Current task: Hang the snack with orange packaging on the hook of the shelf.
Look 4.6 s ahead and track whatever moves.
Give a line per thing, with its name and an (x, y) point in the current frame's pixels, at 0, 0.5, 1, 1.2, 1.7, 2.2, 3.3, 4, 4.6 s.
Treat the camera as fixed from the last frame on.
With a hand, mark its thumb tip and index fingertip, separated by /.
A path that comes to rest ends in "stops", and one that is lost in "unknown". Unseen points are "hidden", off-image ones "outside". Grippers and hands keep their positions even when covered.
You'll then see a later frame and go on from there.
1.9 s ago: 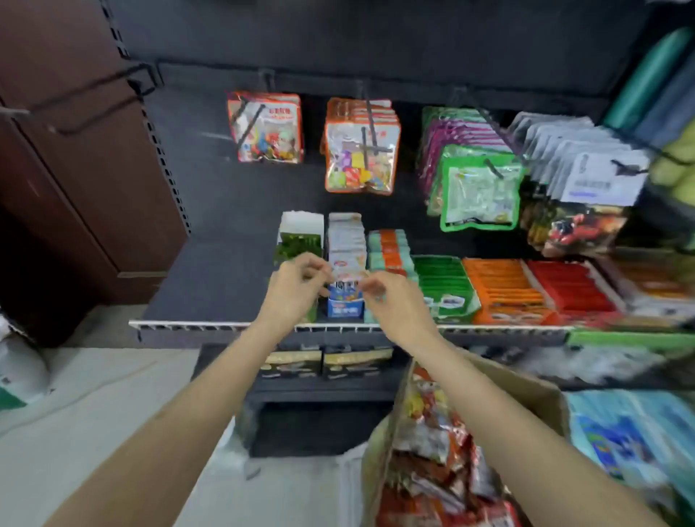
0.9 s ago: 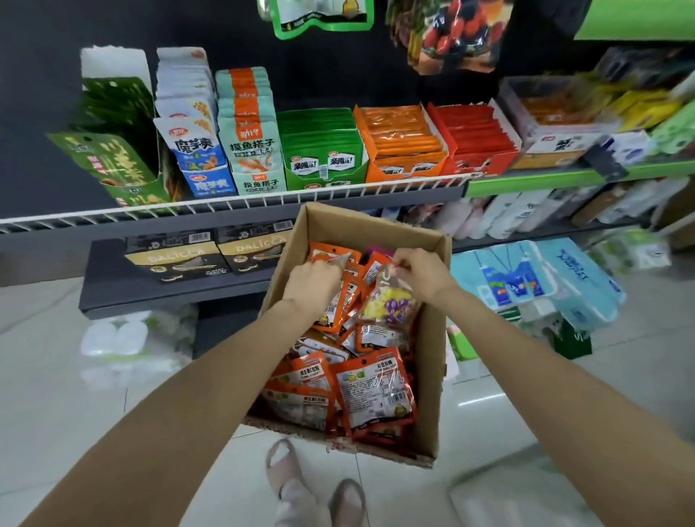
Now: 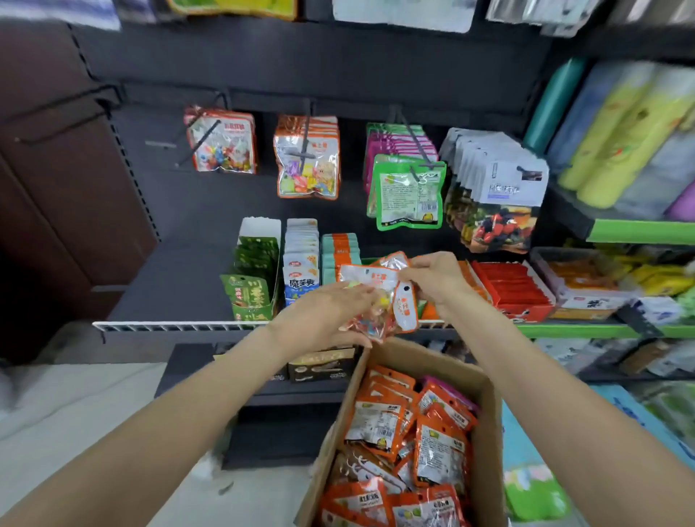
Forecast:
orange-edged candy pouch: (367, 299) (309, 236) (295, 198) (292, 194) (302, 167) (291, 153) hidden hidden hidden
orange-edged pouch of yellow and purple candy: (400, 296) (370, 234) (366, 222) (366, 220) (352, 212) (316, 228) (309, 183) (301, 186) (301, 186)
orange-edged candy pouch: hidden hidden hidden hidden hidden hidden hidden (370, 408) (389, 418)
orange-edged candy pouch: hidden hidden hidden hidden hidden hidden hidden (432, 437) (445, 451)
left hand: (365, 330)/(375, 293) (286, 196)/(287, 200) (270, 159)/(273, 164) (269, 155)/(272, 162) (277, 137)/(276, 135) (296, 183)/(295, 187) (271, 146)/(273, 147) (337, 264)/(323, 260) (405, 430)/(379, 405)
right hand: (394, 275)/(397, 273) (349, 202)/(347, 202) (352, 174)/(354, 184) (354, 173)/(355, 181) (338, 169)/(342, 172) (298, 192)/(310, 191) (326, 154)/(322, 148) (388, 297)/(386, 289) (427, 427)/(421, 415)

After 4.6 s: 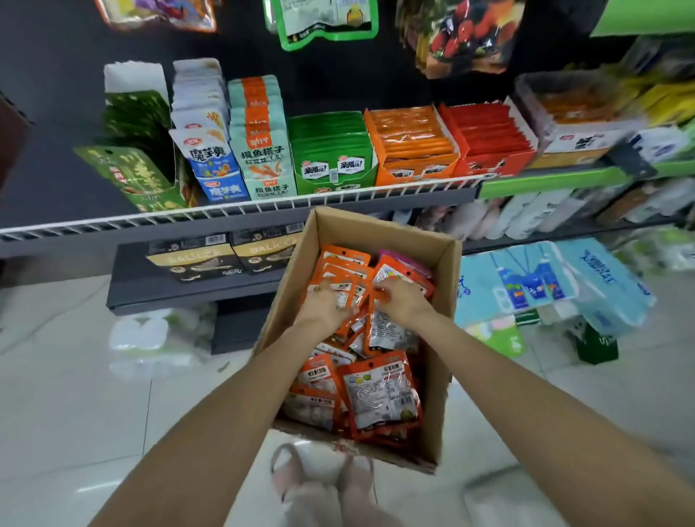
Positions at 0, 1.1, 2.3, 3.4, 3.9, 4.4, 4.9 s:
orange-edged candy pouch: (335, 299) (203, 119) outside outside outside outside outside
orange-edged candy pouch: (391, 324) (326, 157) outside outside hidden hidden hidden
left hand: (356, 308)/(330, 286) (181, 76)/(191, 89) outside outside outside outside (204, 103)/(195, 93)
right hand: (378, 303)/(374, 291) (346, 126)/(341, 135) outside outside outside outside (251, 141)/(245, 127)

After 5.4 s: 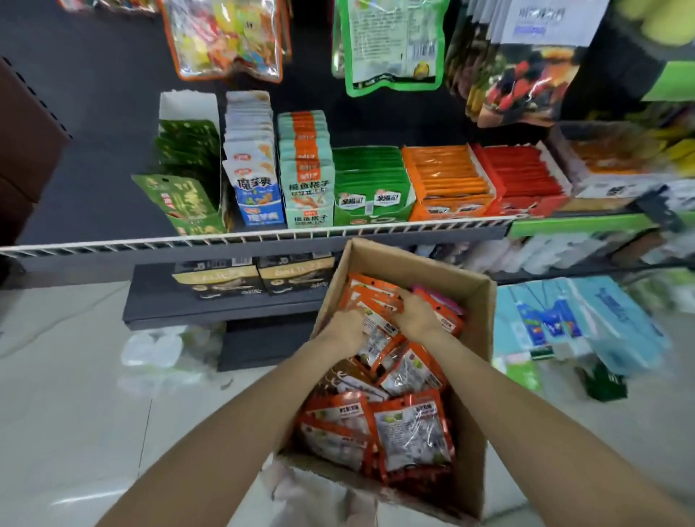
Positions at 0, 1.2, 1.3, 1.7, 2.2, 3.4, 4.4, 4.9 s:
orange-edged candy pouch: (377, 329) (327, 177) (287, 133) (180, 40) (193, 24) outside hidden hidden
orange-edged candy pouch: hidden (282, 227) (239, 193) (86, 31) (108, 38) (235, 61) (216, 56) (216, 56)
left hand: (364, 329)/(362, 315) (299, 165)/(272, 199) (242, 111)/(235, 144) outside outside outside (312, 195)/(311, 184) (374, 305)/(374, 277)
right hand: (389, 311)/(391, 296) (358, 137)/(371, 131) (335, 101)/(346, 98) outside outside outside (344, 203)/(340, 199) (438, 314)/(430, 299)

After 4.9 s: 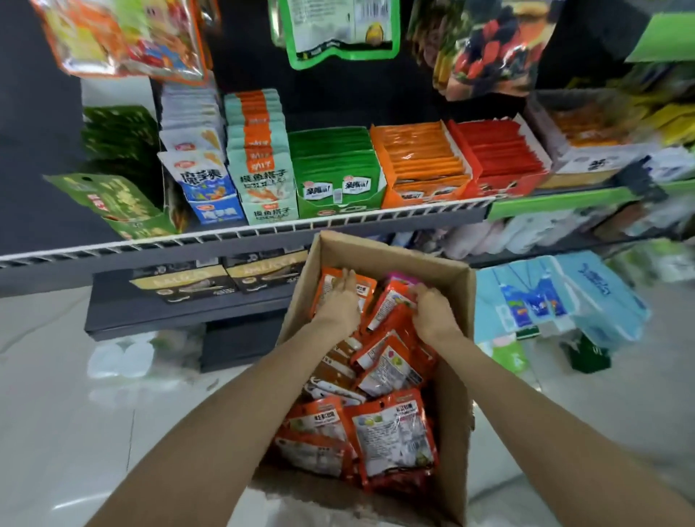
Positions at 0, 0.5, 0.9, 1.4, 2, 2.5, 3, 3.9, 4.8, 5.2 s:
orange-edged candy pouch: (343, 293) (355, 301) (340, 293) (275, 200) outside outside (117, 3) outside stops
red-orange gummy pouch: hidden hidden hidden (362, 254) (185, 38) (260, 50) (265, 51) outside outside outside
left hand: (349, 301)/(347, 271) (365, 294)/(360, 297) (331, 276)/(331, 279) (241, 168)/(239, 152) outside outside outside outside outside outside
right hand: (416, 306)/(409, 290) (406, 293)/(407, 277) (402, 288)/(398, 286) (337, 201)/(377, 223) outside outside outside outside outside outside

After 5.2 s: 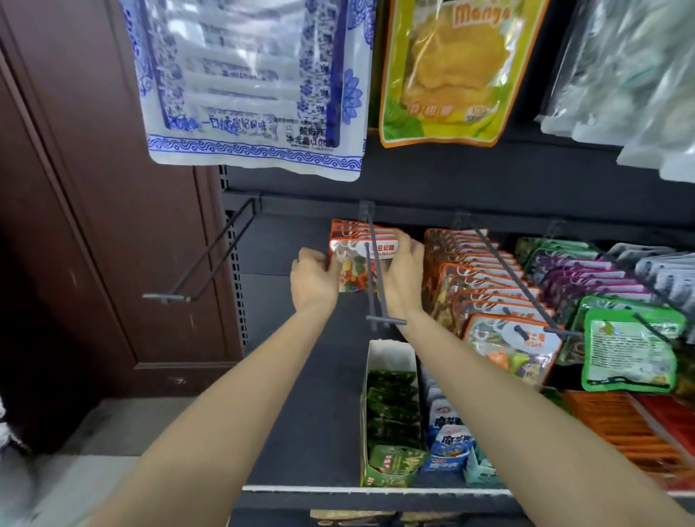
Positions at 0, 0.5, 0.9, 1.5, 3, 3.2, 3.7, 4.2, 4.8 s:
red-orange gummy pouch: hidden hidden outside outside outside outside (423, 475) (424, 462) (366, 403)
red-orange gummy pouch: hidden hidden outside outside outside outside (333, 488) (341, 496) (284, 422)
left hand: (336, 257)/(325, 259) (408, 406)/(415, 398) outside outside (621, 442)/(607, 433) (489, 414)/(482, 414) (343, 376)/(353, 333) (360, 373)/(365, 374) (300, 330)/(303, 332)
right hand: (388, 256)/(392, 232) (444, 419)/(422, 406) outside outside outside (647, 435)/(660, 468) (417, 373)/(421, 391) (375, 397)/(373, 425) (387, 345)/(387, 347)

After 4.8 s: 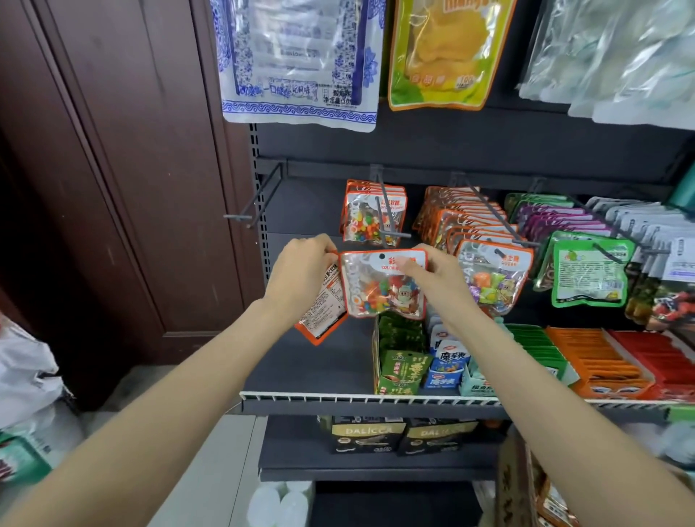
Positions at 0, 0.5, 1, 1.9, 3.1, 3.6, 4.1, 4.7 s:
red-orange gummy pouch: (383, 284) (383, 257) (371, 220) (373, 218) (373, 218) (373, 218) hidden hidden
red-orange gummy pouch: (325, 304) (326, 283) (327, 280) (341, 298) (389, 280) (384, 263) (376, 227) (368, 225)
brown-edged stone candy pouch: hidden hidden hidden (332, 296) (324, 284) (320, 270) (330, 263) (285, 269)
left hand: (331, 251)/(331, 255) (327, 237)/(323, 242) (324, 237)/(324, 248) (348, 257)/(334, 271) (337, 242)/(334, 244) (326, 237)/(323, 243) (337, 229)/(333, 237) (259, 261)/(256, 246)
right hand: (396, 259)/(396, 261) (403, 235)/(399, 242) (392, 238)/(401, 215) (358, 289)/(360, 288) (412, 243)/(407, 260) (406, 232)/(400, 241) (399, 224)/(397, 207) (310, 255)/(312, 255)

